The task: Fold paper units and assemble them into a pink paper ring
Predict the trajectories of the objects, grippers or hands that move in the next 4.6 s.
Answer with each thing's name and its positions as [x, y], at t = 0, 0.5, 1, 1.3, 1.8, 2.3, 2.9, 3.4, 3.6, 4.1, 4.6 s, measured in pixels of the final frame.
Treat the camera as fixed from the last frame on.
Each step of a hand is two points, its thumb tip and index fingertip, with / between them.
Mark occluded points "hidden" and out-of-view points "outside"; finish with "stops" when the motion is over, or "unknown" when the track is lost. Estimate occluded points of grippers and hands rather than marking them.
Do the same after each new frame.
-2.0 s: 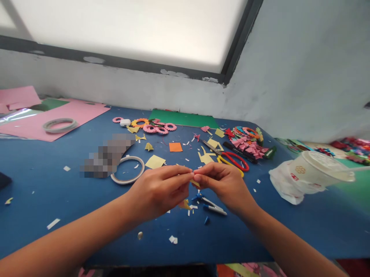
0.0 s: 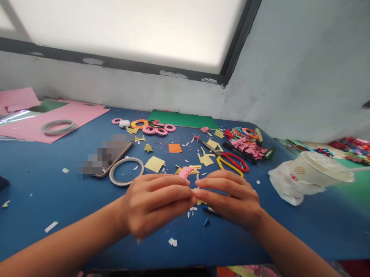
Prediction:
pink and yellow partial paper ring: [186, 174] [186, 175] [189, 177] [191, 177] [191, 175] [184, 157] [187, 166] stops
blue and silver drawing compass: [210, 209] [210, 209] [210, 209] [210, 209] [210, 209] [210, 209] [277, 227] [243, 245] [243, 247] [236, 246] [239, 242]
left hand: [188, 202]/[197, 206] [188, 205]/[199, 209] [186, 210]/[198, 211] [186, 212]/[196, 211] [184, 194]/[193, 192] [186, 185]/[186, 189] [183, 192]/[185, 198] [192, 196]/[186, 207] [191, 195]/[186, 206] [190, 193]/[184, 203] [184, 197]/[187, 203]
right hand: [204, 196]/[193, 196] [206, 199]/[199, 204] [211, 200]/[201, 204] [216, 204]/[206, 208] [214, 183]/[206, 173] [204, 180]/[199, 183] [241, 197]/[240, 204] [214, 226]/[210, 227] [213, 225]/[210, 226] [211, 221]/[206, 223] [215, 221]/[209, 226]

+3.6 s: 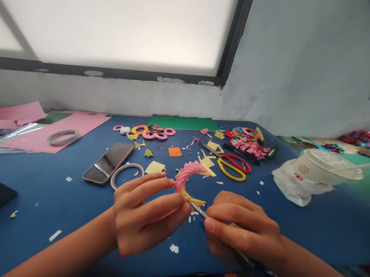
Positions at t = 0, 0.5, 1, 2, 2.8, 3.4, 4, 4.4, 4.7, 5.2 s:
blue and silver drawing compass: [240, 254] [233, 253] [235, 248] [235, 247] [230, 244] [230, 235] [229, 238] [229, 238] [235, 234] [243, 235]
left hand: [187, 201]/[183, 211] [186, 198]/[181, 209] [180, 203]/[184, 209] [179, 203]/[187, 206] [183, 196]/[184, 201] [182, 194]/[184, 199] [180, 191]/[185, 202] [184, 194]/[184, 196] [186, 198]/[184, 197] [187, 198]/[186, 198]
right hand: [209, 231]/[206, 232] [207, 227]/[203, 229] [210, 226]/[206, 232] [208, 223]/[204, 227] [206, 224]/[200, 223] [208, 220]/[201, 220] [204, 218]/[199, 216] [206, 218]/[198, 217] [208, 219]/[200, 216] [214, 220]/[204, 215]

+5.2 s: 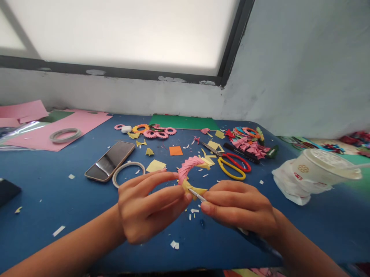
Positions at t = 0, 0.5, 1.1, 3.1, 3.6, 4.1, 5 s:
pink and yellow partial paper ring: [185, 169] [186, 170] [195, 189] [191, 193] [191, 188] [186, 186] [192, 185]
blue and silver drawing compass: [242, 230] hidden [227, 240] hidden hidden [226, 256] [269, 230]
left hand: [188, 194]/[187, 195] [182, 196]/[186, 197] [191, 210]/[190, 208] [193, 217]/[191, 226] [181, 219]/[195, 214] [183, 214]/[197, 218] [177, 220]/[203, 215]
right hand: [214, 216]/[204, 211] [235, 208]/[214, 201] [218, 213]/[229, 240] unknown

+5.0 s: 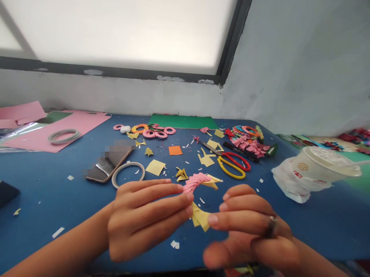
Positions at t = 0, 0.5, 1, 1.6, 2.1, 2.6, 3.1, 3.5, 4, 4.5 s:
pink and yellow partial paper ring: [191, 185] [184, 172] [172, 160] [165, 171] [164, 172] [163, 176] [160, 175] [167, 167] [171, 169] [172, 163]
blue and silver drawing compass: [270, 229] [266, 179] [210, 173] hidden hidden [203, 188] stops
folded yellow paper unit: [182, 174] [182, 174] [182, 174] hidden hidden hidden hidden [191, 159] [190, 164] [186, 162]
left hand: [176, 220]/[203, 215] [176, 186]/[184, 185] [172, 155]/[173, 155] [166, 151]/[172, 151] [168, 153]/[173, 153] [170, 155]/[173, 155] [169, 151]/[172, 150] [172, 158]/[170, 145] [177, 166]/[170, 150] [177, 166]/[169, 158]
right hand: [207, 234]/[239, 249] [241, 146]/[232, 148] [214, 161]/[203, 154] [181, 176]/[180, 177] [180, 185]/[179, 184] [174, 187]/[172, 179] [168, 187]/[170, 183] [190, 163]/[188, 164] [195, 166]/[197, 161] [194, 166]/[193, 168]

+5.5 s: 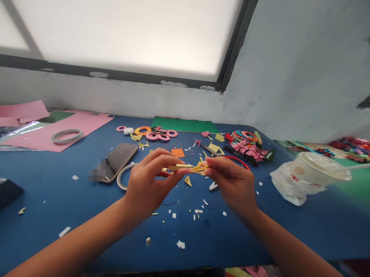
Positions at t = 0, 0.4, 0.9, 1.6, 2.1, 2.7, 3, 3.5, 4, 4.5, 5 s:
pink and yellow partial paper ring: [185, 168] [186, 170] [187, 211] [188, 186] [185, 187] [184, 184] [185, 184] [183, 183] [182, 188] stops
folded yellow paper unit: [201, 165] [200, 167] [201, 189] [197, 174] [197, 173] [195, 171] stops
left hand: [186, 172]/[186, 167] [188, 173]/[187, 170] [198, 186]/[204, 187] [196, 177]/[193, 174] [195, 176]/[194, 172] [192, 173]/[185, 173] [191, 172]/[184, 173] [193, 174]/[184, 175] [192, 176]/[186, 174] [195, 176]/[189, 174] [195, 173]/[188, 173]
right hand: [204, 170]/[205, 160] [201, 179]/[204, 168] [209, 189]/[211, 191] [204, 177]/[206, 171] [203, 177]/[207, 173] [205, 175]/[210, 172] [204, 176]/[210, 174] [199, 179]/[203, 173] [200, 178]/[194, 175] [202, 178]/[195, 176] [202, 175]/[198, 178]

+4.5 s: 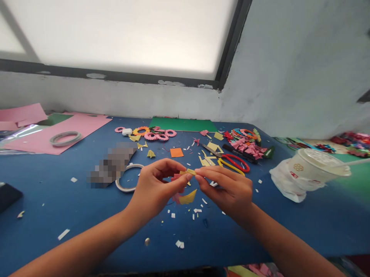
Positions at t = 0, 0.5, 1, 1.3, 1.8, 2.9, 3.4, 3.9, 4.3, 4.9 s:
pink and yellow partial paper ring: [181, 192] [180, 191] [181, 191] [184, 187] [181, 191] [195, 181] [202, 193] stops
left hand: [192, 176]/[186, 174] [192, 173]/[184, 173] [192, 173]/[192, 170] [190, 174]/[191, 169] [190, 174]/[193, 170] [191, 179]/[199, 176] [190, 181]/[198, 171] [190, 180]/[196, 177] stops

